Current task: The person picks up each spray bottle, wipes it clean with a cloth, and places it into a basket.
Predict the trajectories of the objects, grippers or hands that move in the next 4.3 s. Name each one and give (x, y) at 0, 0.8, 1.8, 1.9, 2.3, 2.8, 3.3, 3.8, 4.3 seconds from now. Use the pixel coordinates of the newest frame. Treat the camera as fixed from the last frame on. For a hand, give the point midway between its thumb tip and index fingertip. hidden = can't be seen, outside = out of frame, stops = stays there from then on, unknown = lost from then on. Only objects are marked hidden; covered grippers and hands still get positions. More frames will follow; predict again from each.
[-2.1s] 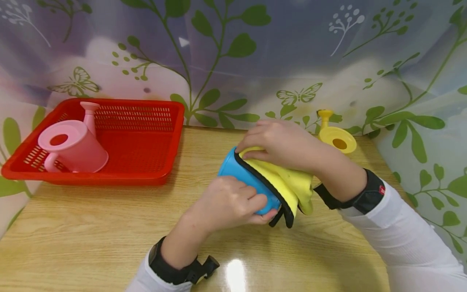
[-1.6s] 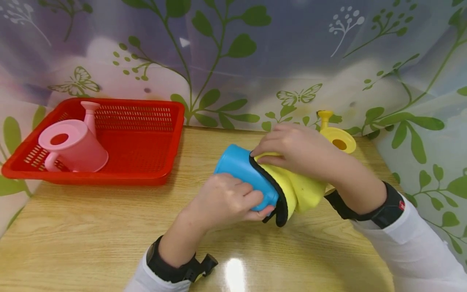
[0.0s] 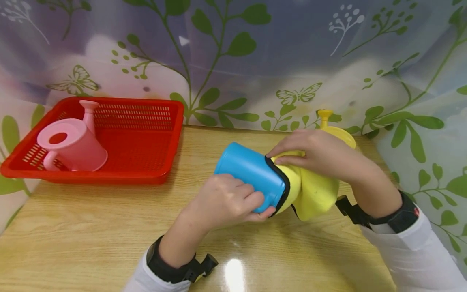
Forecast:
blue watering can: (250, 174) (252, 180) (254, 183) (254, 183) (252, 178) (250, 174) (250, 171) (251, 170) (255, 171)
yellow cloth with black trim: (306, 185) (287, 180) (285, 176) (285, 176) (290, 176) (299, 178) (312, 181) (319, 186) (321, 188)
right hand: (272, 161) (246, 155) (238, 149) (240, 149) (245, 149) (257, 151) (275, 154) (291, 157) (289, 156)

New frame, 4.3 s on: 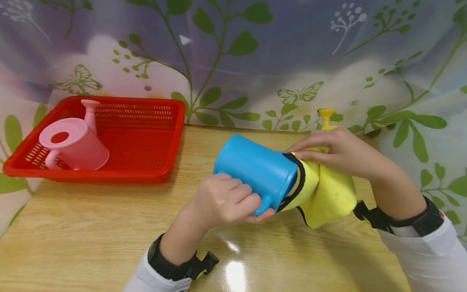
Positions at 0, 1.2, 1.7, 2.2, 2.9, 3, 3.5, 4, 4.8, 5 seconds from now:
blue watering can: (256, 170) (261, 180) (264, 184) (264, 182) (258, 176) stops
yellow cloth with black trim: (323, 187) (310, 173) (300, 169) (302, 169) (313, 176) (314, 175) (317, 180) (321, 187) (315, 182) (312, 178)
left hand: (258, 204) (264, 213) (267, 218) (264, 218) (258, 210) (258, 210) (256, 209) (255, 208) (258, 211) (258, 211)
right hand: (291, 155) (258, 146) (247, 142) (252, 142) (263, 147) (265, 148) (277, 155) (286, 157) (272, 150) (267, 147)

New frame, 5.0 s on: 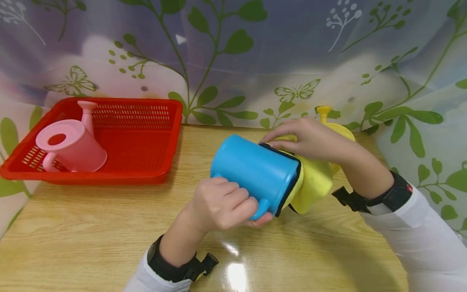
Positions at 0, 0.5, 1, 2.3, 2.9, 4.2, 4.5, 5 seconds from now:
blue watering can: (255, 173) (262, 180) (261, 178) (243, 167) (239, 164) (218, 148) (207, 138) (164, 122)
yellow cloth with black trim: (310, 176) (311, 174) (309, 174) (310, 173) (312, 167) (307, 175) (305, 181) (309, 186)
left hand: (256, 210) (263, 218) (259, 215) (245, 199) (242, 193) (215, 168) (191, 153) (139, 137)
right hand: (265, 146) (253, 143) (252, 142) (270, 149) (279, 147) (291, 147) (291, 153) (295, 157)

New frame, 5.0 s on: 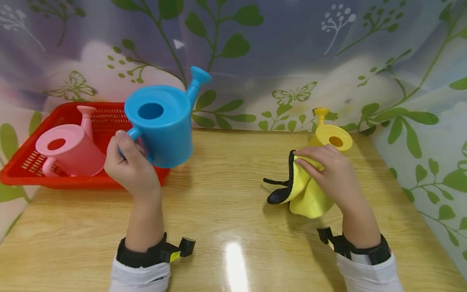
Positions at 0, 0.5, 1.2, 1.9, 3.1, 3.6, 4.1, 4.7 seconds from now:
blue watering can: (162, 126) (140, 126) (104, 138) (107, 145) (111, 150) hidden hidden (112, 150)
yellow cloth with black trim: (306, 187) (313, 192) (340, 190) (347, 191) (349, 192) (358, 193) (373, 193) (376, 192)
left hand: (137, 141) (119, 136) (91, 144) (102, 144) (103, 153) unknown
right hand: (293, 158) (301, 161) (334, 157) (341, 156) (342, 157) (352, 155) (372, 154) (371, 155)

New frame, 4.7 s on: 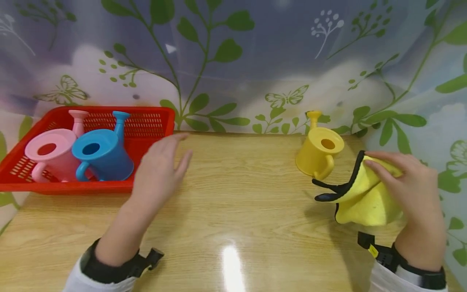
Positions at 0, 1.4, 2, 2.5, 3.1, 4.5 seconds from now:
yellow cloth with black trim: (366, 193) (366, 191) (366, 189) (356, 187) (316, 188) (272, 213)
yellow watering can: (320, 152) (320, 152) (314, 151) (314, 158) (271, 163) (248, 160)
left hand: (191, 143) (325, 169) (316, 157) (300, 151) (252, 148) (235, 154)
right hand: (362, 157) (359, 156) (358, 157) (345, 156) (305, 162) (255, 187)

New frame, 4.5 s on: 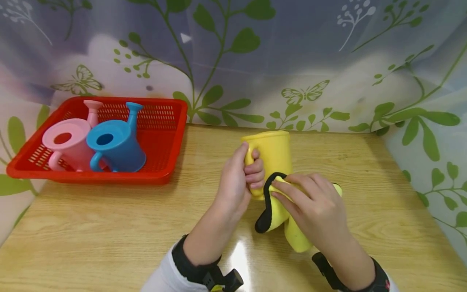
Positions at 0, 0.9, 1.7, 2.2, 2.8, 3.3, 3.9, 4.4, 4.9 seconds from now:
yellow cloth with black trim: (289, 214) (288, 193) (286, 175) (288, 176) (283, 187) (283, 201) (285, 209) (287, 194) (296, 175)
yellow watering can: (269, 159) (270, 157) (264, 159) (265, 159) (260, 154) (257, 152) (257, 151) (257, 151) (262, 157)
left hand: (251, 151) (257, 154) (252, 152) (251, 152) (237, 146) (232, 144) (229, 143) (232, 144) (239, 148)
right hand: (271, 186) (274, 157) (275, 135) (277, 138) (270, 152) (270, 168) (273, 182) (275, 164) (278, 141)

